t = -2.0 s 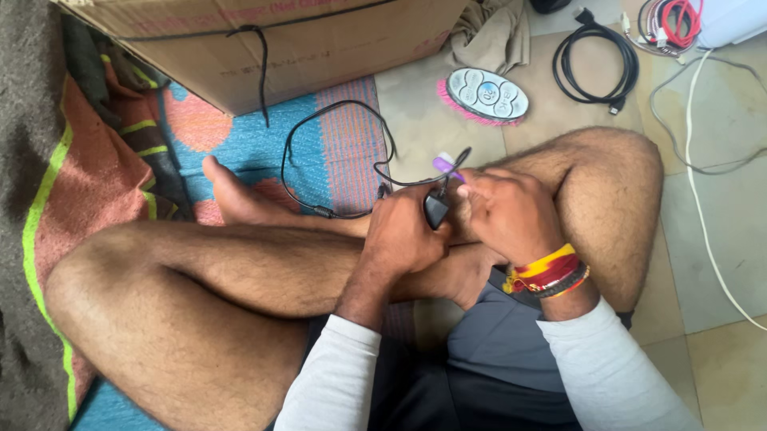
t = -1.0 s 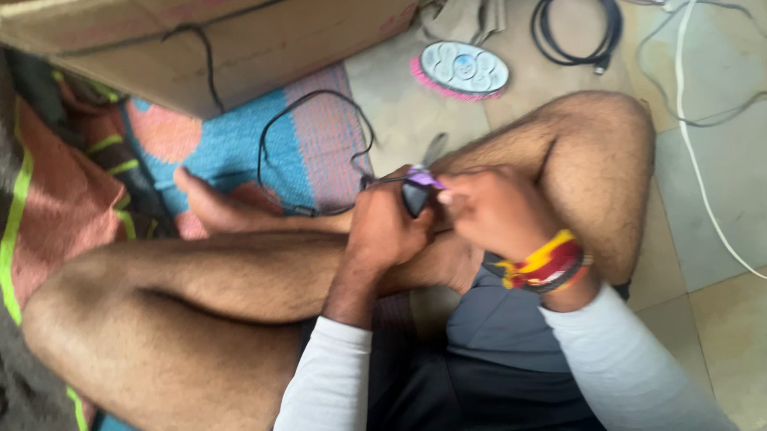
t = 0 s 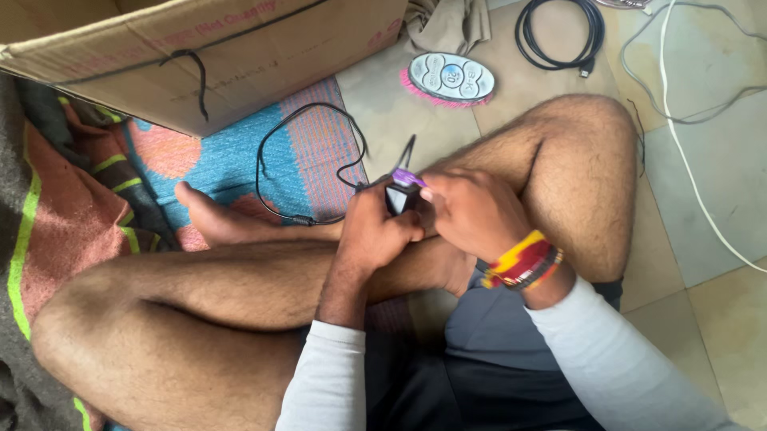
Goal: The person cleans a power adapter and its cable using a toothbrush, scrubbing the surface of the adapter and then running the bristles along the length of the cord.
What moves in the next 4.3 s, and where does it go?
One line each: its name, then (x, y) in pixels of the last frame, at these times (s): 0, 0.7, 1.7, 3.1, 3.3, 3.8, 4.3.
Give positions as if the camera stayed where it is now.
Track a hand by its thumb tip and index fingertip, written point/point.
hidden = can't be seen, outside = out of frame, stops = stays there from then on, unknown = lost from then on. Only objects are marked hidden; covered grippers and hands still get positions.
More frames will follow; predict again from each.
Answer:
black power adapter with cord: (400, 199) (402, 200) (373, 208) (409, 215) (395, 218) (397, 220) (389, 228)
purple toothbrush: (423, 186) (431, 187) (433, 184) (428, 203) (432, 208) (420, 194) (414, 214)
left hand: (416, 222)/(408, 196) (420, 223)/(404, 206) (339, 182)/(351, 155) (420, 232)/(400, 187) (399, 249)/(375, 190) (403, 257)/(377, 194) (395, 263)/(379, 203)
right hand: (431, 194)/(423, 185) (442, 190)/(425, 179) (437, 193)/(431, 182) (444, 216)/(423, 189) (449, 226)/(432, 199) (439, 216)/(413, 187) (432, 233)/(415, 207)

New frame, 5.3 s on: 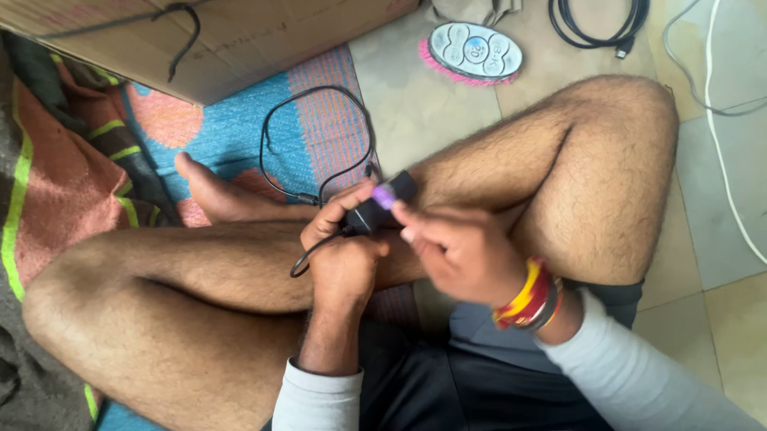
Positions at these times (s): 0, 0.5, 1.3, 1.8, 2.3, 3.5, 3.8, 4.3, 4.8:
black power adapter with cord: (380, 204) (379, 199) (383, 198) (382, 195) (380, 195) (385, 196) (384, 191) (392, 195) (398, 189)
purple toothbrush: (399, 210) (399, 203) (397, 210) (426, 178) (408, 200) (449, 185) (411, 200) (427, 180) (370, 214)
left hand: (381, 244)/(371, 189) (383, 235)/(369, 183) (384, 232)/(366, 183) (381, 230)/(364, 181) (382, 224)/(363, 182) (356, 206)/(353, 183) (348, 196)/(357, 180) (362, 212)/(356, 186) (363, 209)/(355, 178)
right hand: (416, 236)/(398, 204) (416, 223)/(399, 197) (410, 232)/(394, 203) (428, 189)/(416, 163) (419, 226)/(404, 203) (450, 195)/(443, 163) (418, 214)/(409, 186) (430, 185)/(422, 165) (384, 229)/(369, 212)

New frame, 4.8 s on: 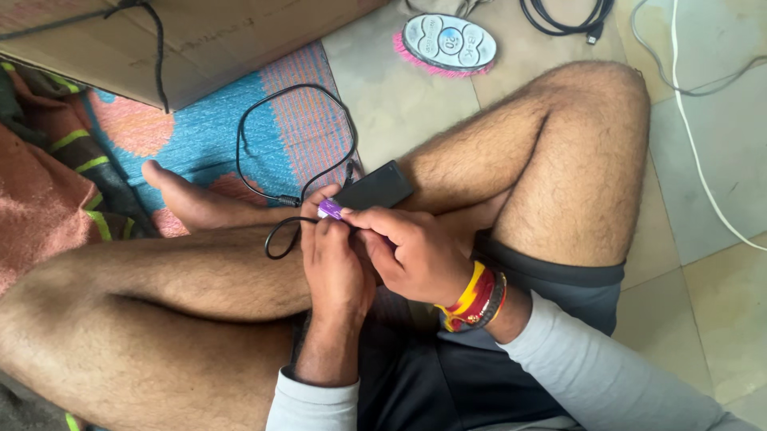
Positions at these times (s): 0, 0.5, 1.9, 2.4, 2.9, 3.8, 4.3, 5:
black power adapter with cord: (376, 190) (366, 193) (385, 188) (399, 197) (390, 190) (389, 184) (392, 182) (383, 155)
purple toothbrush: (348, 218) (413, 212) (388, 221) (410, 207) (418, 192) (398, 205) (447, 179) (400, 172)
left hand: (342, 212)/(332, 181) (338, 213)/(329, 186) (357, 202)/(365, 200) (350, 198)/(377, 229) (345, 195)/(376, 220) (334, 190)/(374, 217) (338, 185)/(373, 213) (384, 170)/(370, 142)
right hand: (363, 233)/(347, 216) (421, 221)/(412, 198) (399, 240)/(387, 213) (416, 217)/(408, 192) (427, 213)/(419, 195) (410, 221)/(399, 196) (444, 182)/(435, 155) (401, 186)/(389, 155)

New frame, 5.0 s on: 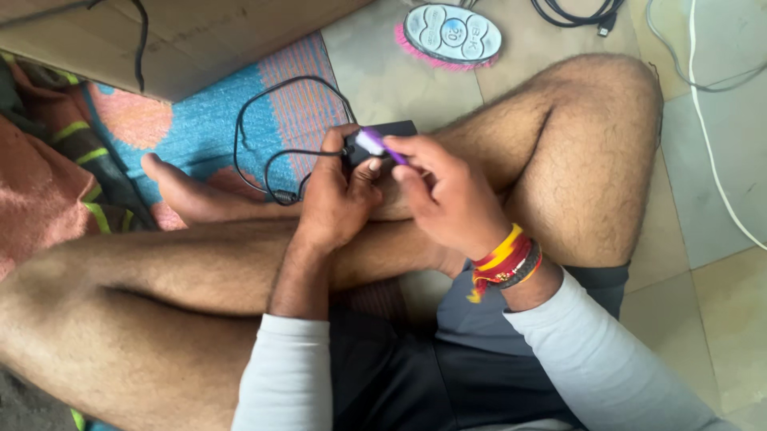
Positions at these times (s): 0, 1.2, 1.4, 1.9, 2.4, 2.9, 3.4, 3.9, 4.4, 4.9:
black power adapter with cord: (381, 142) (324, 144) (339, 154) (395, 124) (335, 151) (362, 167) (363, 175) (367, 182) (382, 194) (373, 184)
purple toothbrush: (398, 159) (437, 122) (421, 121) (436, 106) (451, 91) (408, 156) (413, 157) (447, 144) (435, 139) (441, 134)
left hand: (381, 157)/(368, 129) (297, 134)/(299, 139) (316, 142)/(309, 151) (379, 155)/(384, 144) (359, 152)/(322, 111) (383, 187)/(355, 129) (385, 194)/(374, 155) (379, 215)/(385, 159) (383, 232)/(395, 186) (378, 195)/(361, 158)
right hand: (398, 174)/(387, 141) (435, 139)/(431, 102) (432, 142)/(420, 109) (407, 152)/(407, 66) (446, 109)/(426, 97) (409, 164)/(430, 158) (412, 158)/(434, 151) (443, 99)/(438, 114) (433, 103)/(450, 112) (439, 107)/(460, 120)

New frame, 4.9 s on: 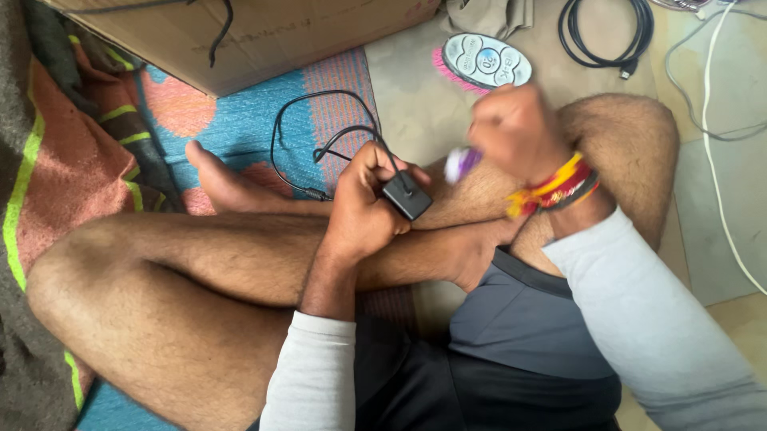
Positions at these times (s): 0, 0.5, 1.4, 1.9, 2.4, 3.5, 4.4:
black power adapter with cord: (406, 195) (412, 178) (395, 181) (390, 183) (396, 188) (404, 186) (402, 192)
purple toothbrush: (475, 154) (452, 163) (454, 125) (426, 166) (434, 150) (420, 147) (436, 195)
left hand: (409, 206)/(398, 170) (391, 188)/(402, 155) (409, 205)/(392, 164) (400, 215)/(397, 168) (399, 218)/(389, 175) (402, 206)/(378, 144) (378, 195)/(395, 165)
right hand: (475, 130)/(494, 144) (460, 129)/(480, 145) (456, 95)/(466, 116) (430, 130)/(459, 144) (432, 116)/(456, 132) (435, 111)/(458, 134) (455, 237)/(435, 187)

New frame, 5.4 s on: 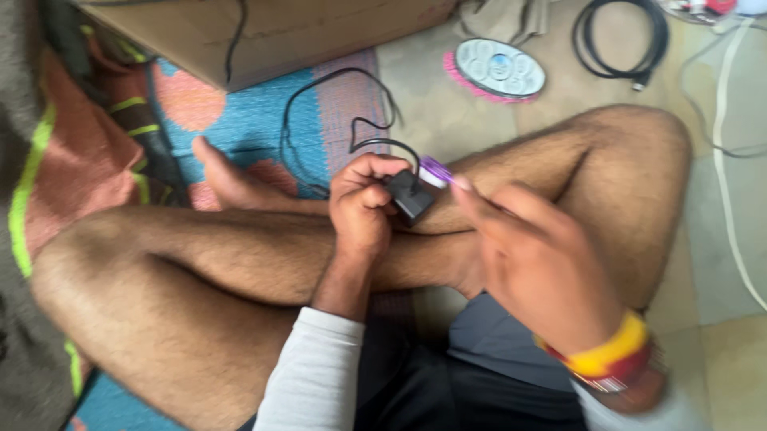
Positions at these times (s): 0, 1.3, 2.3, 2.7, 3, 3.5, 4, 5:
black power adapter with cord: (409, 195) (399, 173) (390, 187) (391, 187) (388, 171) (395, 182) (395, 181) (394, 189)
purple toothbrush: (455, 183) (473, 201) (446, 200) (435, 195) (440, 195) (415, 198) (422, 183) (451, 199)
left hand: (383, 196)/(399, 165) (413, 187)/(406, 157) (366, 200)/(360, 164) (373, 201)/(366, 164) (350, 165)/(356, 150) (359, 165)/(367, 152) (352, 162)/(370, 153) (350, 166)/(361, 157)
right hand: (486, 232)/(461, 185) (474, 224)/(475, 178) (444, 218)/(431, 185) (436, 216)/(425, 181) (445, 213)/(433, 178) (445, 216)/(421, 181) (436, 208)/(417, 172) (469, 228)/(455, 188)

